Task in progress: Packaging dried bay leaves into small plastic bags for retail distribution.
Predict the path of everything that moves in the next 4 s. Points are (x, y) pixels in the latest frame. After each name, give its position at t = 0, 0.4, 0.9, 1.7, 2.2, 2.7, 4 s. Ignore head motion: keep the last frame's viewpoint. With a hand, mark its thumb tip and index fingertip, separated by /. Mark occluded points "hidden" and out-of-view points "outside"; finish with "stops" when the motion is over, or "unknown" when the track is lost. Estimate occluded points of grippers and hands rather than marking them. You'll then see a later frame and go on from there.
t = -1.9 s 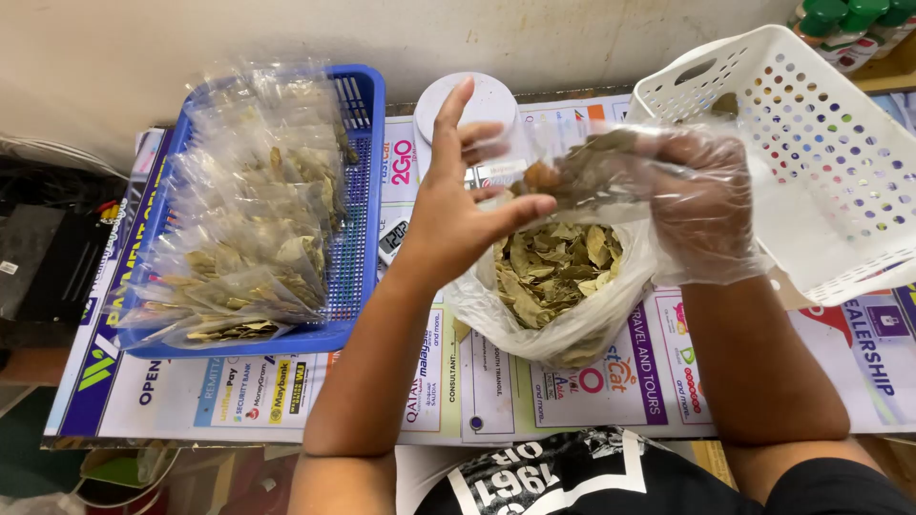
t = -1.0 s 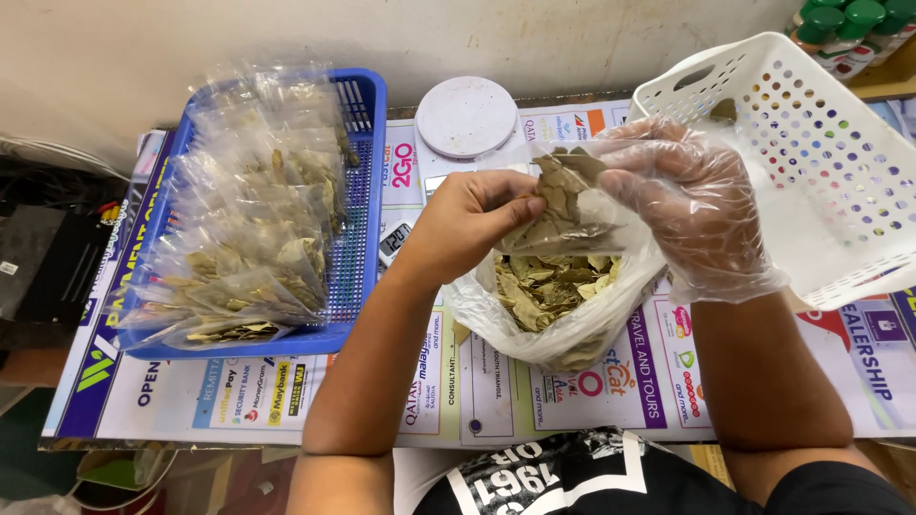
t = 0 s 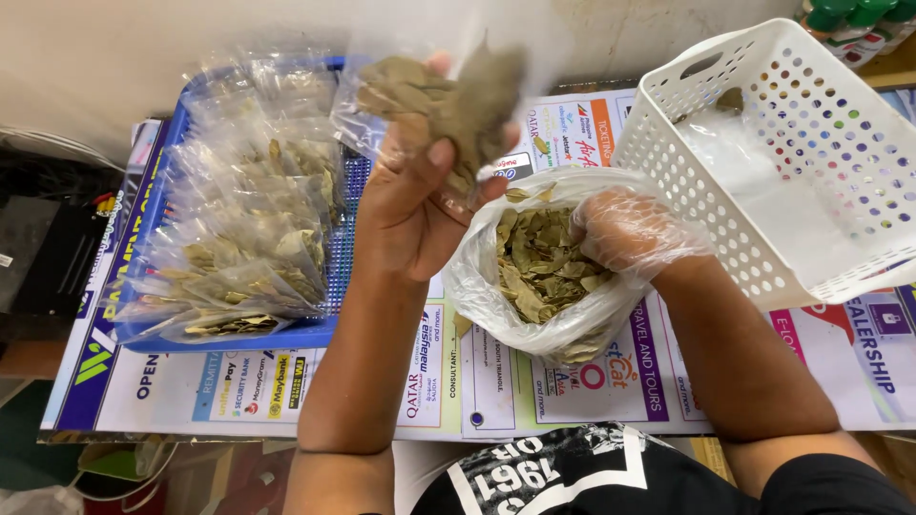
small clear plastic bag of bay leaves: (441, 97) (504, 125) (563, 178) (556, 189) (567, 183) (555, 195) (560, 240)
left hand: (450, 150)/(442, 68) (508, 177)/(511, 130) (546, 224)/(565, 184) (551, 209)/(569, 204) (544, 200)/(560, 204) (556, 219)/(580, 214) (538, 249)/(531, 168)
right hand: (573, 246)/(575, 243) (575, 218)/(570, 223) (668, 178)/(680, 168) (601, 252)/(591, 244) (618, 188)/(610, 151) (585, 223)/(574, 206) (587, 231)/(584, 194)

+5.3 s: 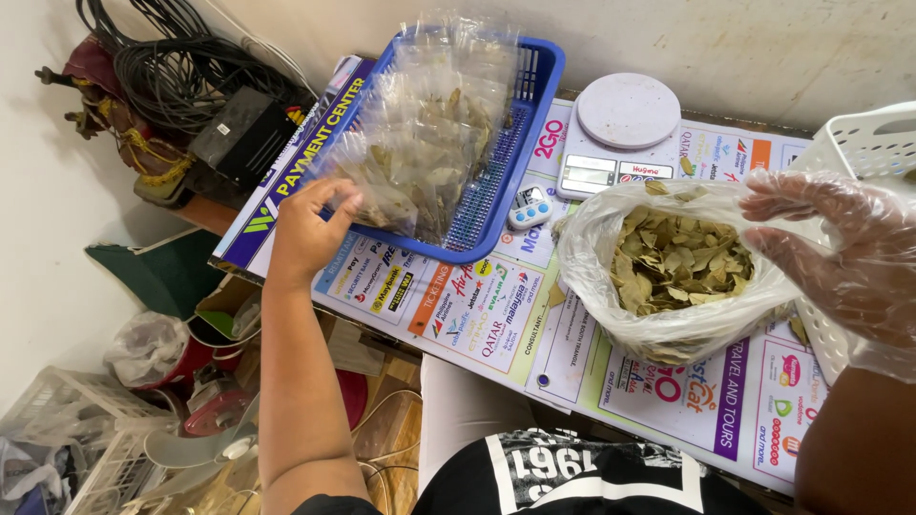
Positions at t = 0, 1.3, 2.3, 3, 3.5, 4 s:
small clear plastic bag of bay leaves: (379, 186) (401, 189) stops
small clear plastic bag for bay leaves: hidden hidden outside outside outside (692, 204)
left hand: (360, 199)/(358, 193) (513, 186)/(516, 156) (579, 179)/(591, 181) (581, 180)/(593, 181) (599, 190)/(607, 185) (624, 214)/(663, 208)
right hand: (747, 235)/(755, 175) outside (884, 273)/(894, 303) outside outside (758, 149)/(754, 150)

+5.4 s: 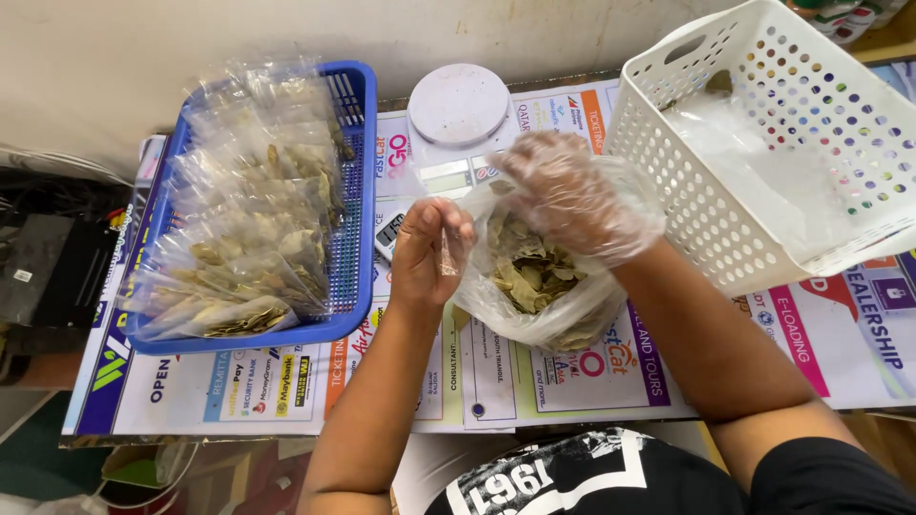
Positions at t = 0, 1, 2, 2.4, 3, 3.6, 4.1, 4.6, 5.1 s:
small clear plastic bag for bay leaves: (465, 200) (517, 221) (525, 212) (528, 206) (515, 206) (503, 198) (519, 220) (500, 224) (502, 225)
left hand: (433, 214)/(445, 217) (497, 240)/(483, 242) (502, 230)/(491, 241) (493, 223)/(502, 215) (490, 220)/(460, 178) (507, 238)/(436, 167) (539, 279)/(506, 186) (522, 255)/(467, 171) (524, 263)/(450, 165)
right hand: (504, 188)/(499, 162) (528, 215)/(535, 198) (554, 181)/(561, 166) (560, 183)/(572, 175) (558, 190)/(549, 189) (574, 160)/(565, 158) (555, 184)/(545, 155) (529, 221)/(534, 189) (559, 233)/(537, 203)

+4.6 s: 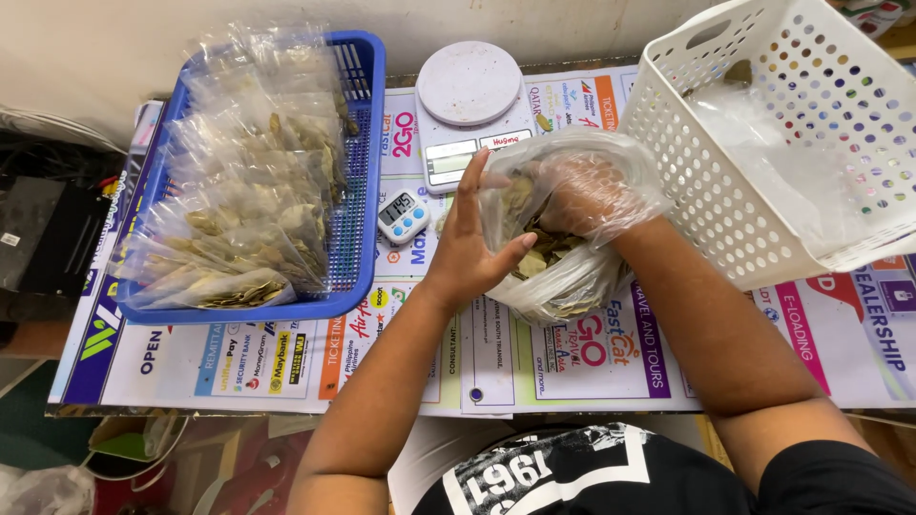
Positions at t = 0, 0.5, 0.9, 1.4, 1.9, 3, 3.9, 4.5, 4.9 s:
small clear plastic bag for bay leaves: (512, 207) (515, 208) (514, 207) (530, 203) (534, 209) (535, 211) (533, 208) (536, 203) (532, 212)
handful of dried bay leaves: hidden (570, 193) (587, 173) (615, 114) (588, 168) hidden hidden hidden hidden
left hand: (534, 240)/(482, 151) (535, 247)/(465, 143) (542, 253)/(481, 144) (543, 262)/(502, 160) (543, 269)/(524, 167) (541, 260)/(518, 166) (539, 256)/(510, 157) (538, 258)/(512, 159) (537, 256)/(520, 161)
right hand: (537, 209)/(544, 176) (570, 220)/(548, 189) (567, 180)/(570, 164) (598, 118)/(610, 102) (574, 195)/(570, 168) (611, 226)/(603, 209) (597, 157)/(595, 154) (652, 140)/(640, 137) (560, 170)/(545, 168)

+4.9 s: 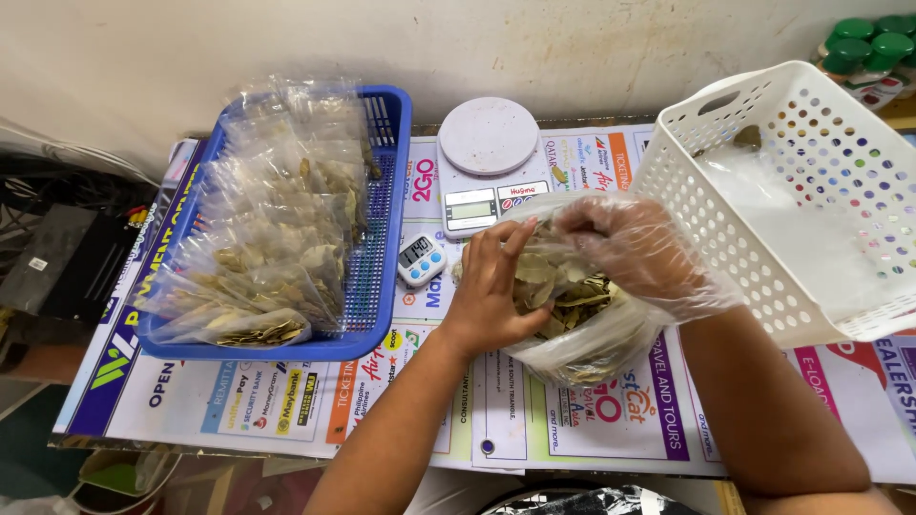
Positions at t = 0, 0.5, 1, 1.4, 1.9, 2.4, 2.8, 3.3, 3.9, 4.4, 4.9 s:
small clear plastic bag for bay leaves: (544, 265) (536, 259) (540, 258) (547, 261) (542, 254) (533, 232) (539, 248) (547, 247) (541, 259) stops
left hand: (546, 306)/(534, 217) (541, 294)/(513, 207) (542, 298)/(513, 216) (541, 302)/(532, 221) (534, 297)/(517, 213) (538, 301)/(443, 198) (504, 246)/(508, 215) (510, 249)/(518, 221) (533, 261)/(542, 256) (537, 264)/(545, 264) (529, 263)/(537, 265)
right hand: (572, 227)/(558, 224) (572, 297)/(580, 281) (639, 224)/(623, 219) (583, 233)/(572, 219) (589, 220)/(576, 215) (575, 236)/(569, 199) (562, 258)/(551, 239) (576, 226)/(588, 210) (543, 242)/(549, 227) (544, 240)/(551, 223) (541, 259)/(546, 247)

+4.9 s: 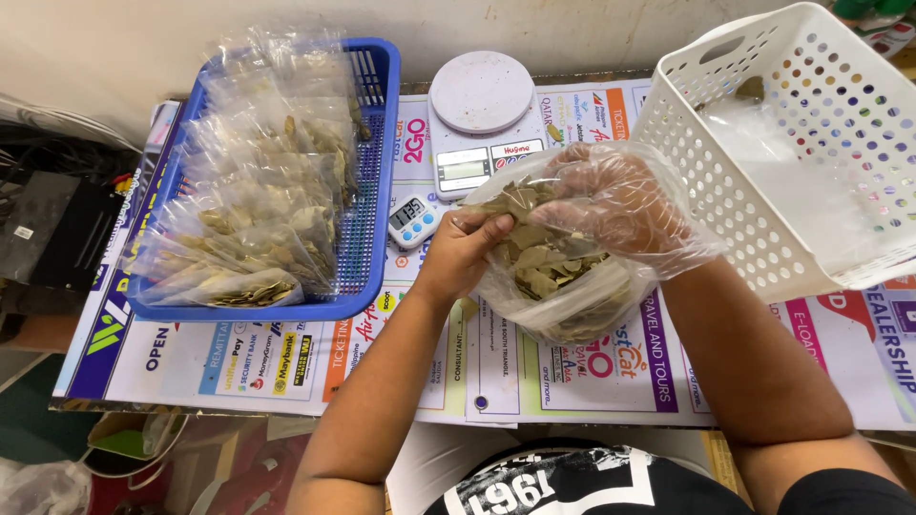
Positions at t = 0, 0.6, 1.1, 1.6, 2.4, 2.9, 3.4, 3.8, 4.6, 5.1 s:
small clear plastic bag for bay leaves: (527, 212) (525, 211) (519, 207) (528, 213) (552, 216) (559, 234) (565, 232) (548, 205) (357, 291) (226, 266)
left hand: (520, 219)/(528, 221) (522, 216)/(518, 242) (499, 201)/(509, 211) (506, 204)/(517, 219) (518, 215)/(508, 176) (546, 249)/(545, 206) (546, 245)/(545, 203) (513, 212)/(506, 168) (344, 289)/(342, 283) (220, 297)/(223, 291)
right hand: (532, 214)/(537, 202) (555, 198)/(541, 174) (553, 197)/(555, 182) (562, 216)/(553, 195) (612, 221)/(593, 186) (581, 214)/(592, 183) (612, 208)/(602, 201) (590, 204)/(609, 193) (602, 244)/(613, 220) (591, 236)/(594, 217)

